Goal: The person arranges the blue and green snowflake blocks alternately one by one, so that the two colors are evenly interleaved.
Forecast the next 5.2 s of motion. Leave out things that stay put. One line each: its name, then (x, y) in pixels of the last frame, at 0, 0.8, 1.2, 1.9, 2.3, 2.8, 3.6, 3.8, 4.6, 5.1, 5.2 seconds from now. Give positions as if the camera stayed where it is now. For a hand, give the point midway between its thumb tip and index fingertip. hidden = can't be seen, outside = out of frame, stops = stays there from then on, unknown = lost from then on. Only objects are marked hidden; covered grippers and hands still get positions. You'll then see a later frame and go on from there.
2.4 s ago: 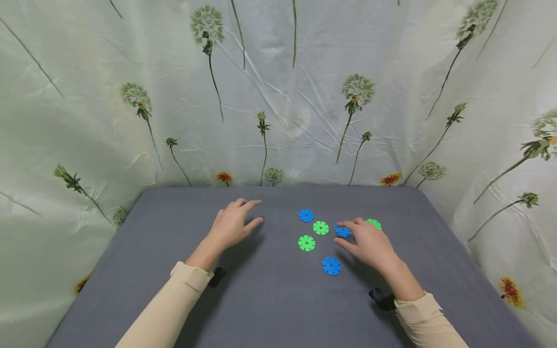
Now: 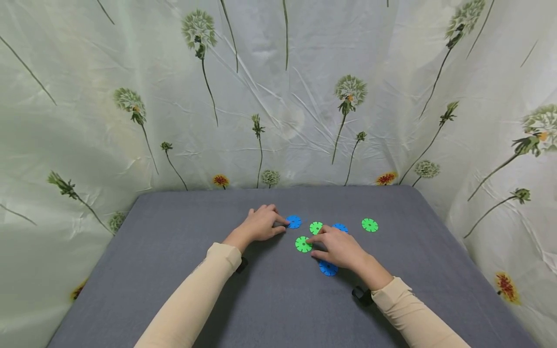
blue snowflake block: (294, 221) (289, 223) (289, 223) (287, 225) (286, 224) (283, 224) (276, 225) (274, 227) (245, 226) (228, 228) (228, 228)
left hand: (285, 229) (288, 227) (289, 226) (287, 227) (285, 227) (284, 226) (277, 228) (275, 229) (244, 229) (227, 230) (227, 230)

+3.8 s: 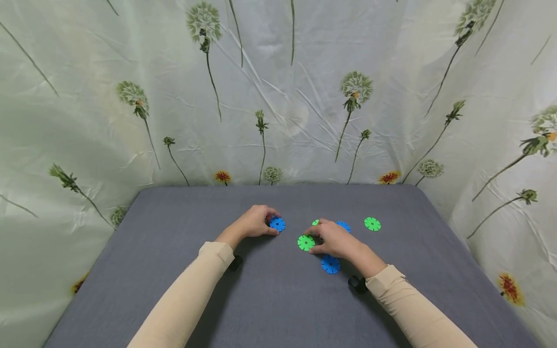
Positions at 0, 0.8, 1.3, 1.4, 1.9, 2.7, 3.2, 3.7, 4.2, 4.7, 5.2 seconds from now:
blue snowflake block: (277, 224) (247, 223) (230, 224) stops
green snowflake block: (305, 243) (306, 243) (306, 243) (306, 243) (306, 243) (305, 243) (306, 242) (305, 241) (305, 242) (300, 238) (284, 228)
left hand: (277, 227) (247, 226) (229, 227) stops
right hand: (305, 246) (304, 247) (305, 247) (305, 247) (305, 247) (305, 247) (305, 247) (302, 246) (300, 247) (296, 243) (279, 232)

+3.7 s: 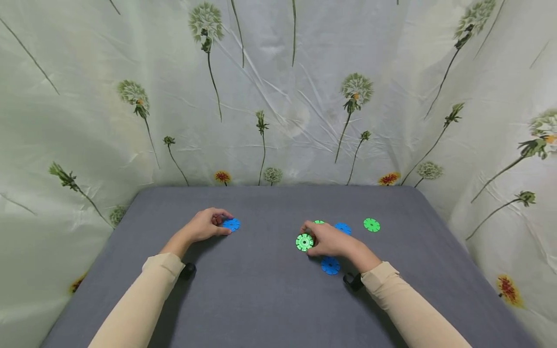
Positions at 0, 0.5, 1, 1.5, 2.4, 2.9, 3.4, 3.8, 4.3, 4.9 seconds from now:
green snowflake block: (305, 242) (305, 242) (300, 238) (284, 228) (260, 221) (252, 223) stops
right hand: (302, 246) (300, 247) (296, 243) (279, 232) (255, 225) (247, 226) stops

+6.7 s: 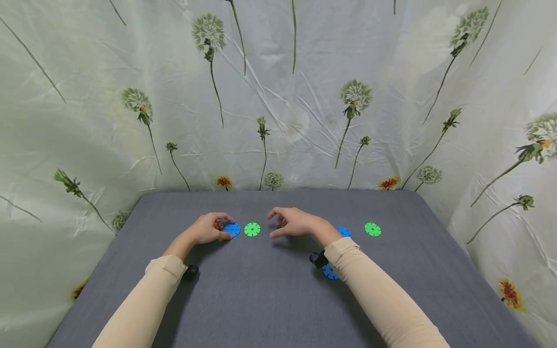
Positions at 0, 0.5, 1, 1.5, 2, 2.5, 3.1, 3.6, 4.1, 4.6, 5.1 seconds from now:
left hand: (230, 232) (234, 228) (245, 228) (251, 230) stops
right hand: (266, 229) (285, 235) (303, 248) (320, 262) (328, 271) (329, 273) (330, 274) (329, 273) (328, 274) (328, 272) (326, 270)

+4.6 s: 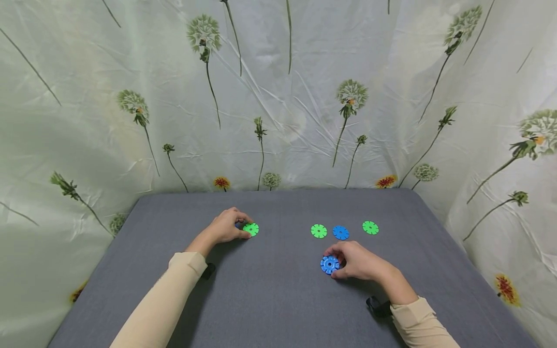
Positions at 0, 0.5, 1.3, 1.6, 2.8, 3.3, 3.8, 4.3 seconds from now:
blue snowflake block: (330, 264) (328, 263) (314, 242) (305, 233) (281, 226) (272, 228) stops
right hand: (326, 271) (324, 269) (312, 246) (301, 237) (276, 228) (267, 229) stops

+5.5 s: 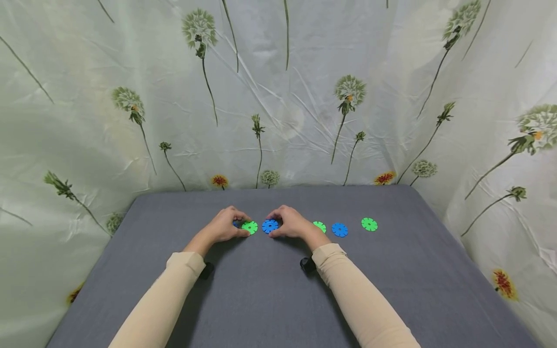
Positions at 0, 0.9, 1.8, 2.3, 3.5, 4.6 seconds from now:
left hand: (248, 230) (248, 229) (248, 229) (247, 229) (257, 226) (268, 227)
right hand: (265, 229) (265, 228) (265, 229) (265, 228) (277, 223) (318, 228)

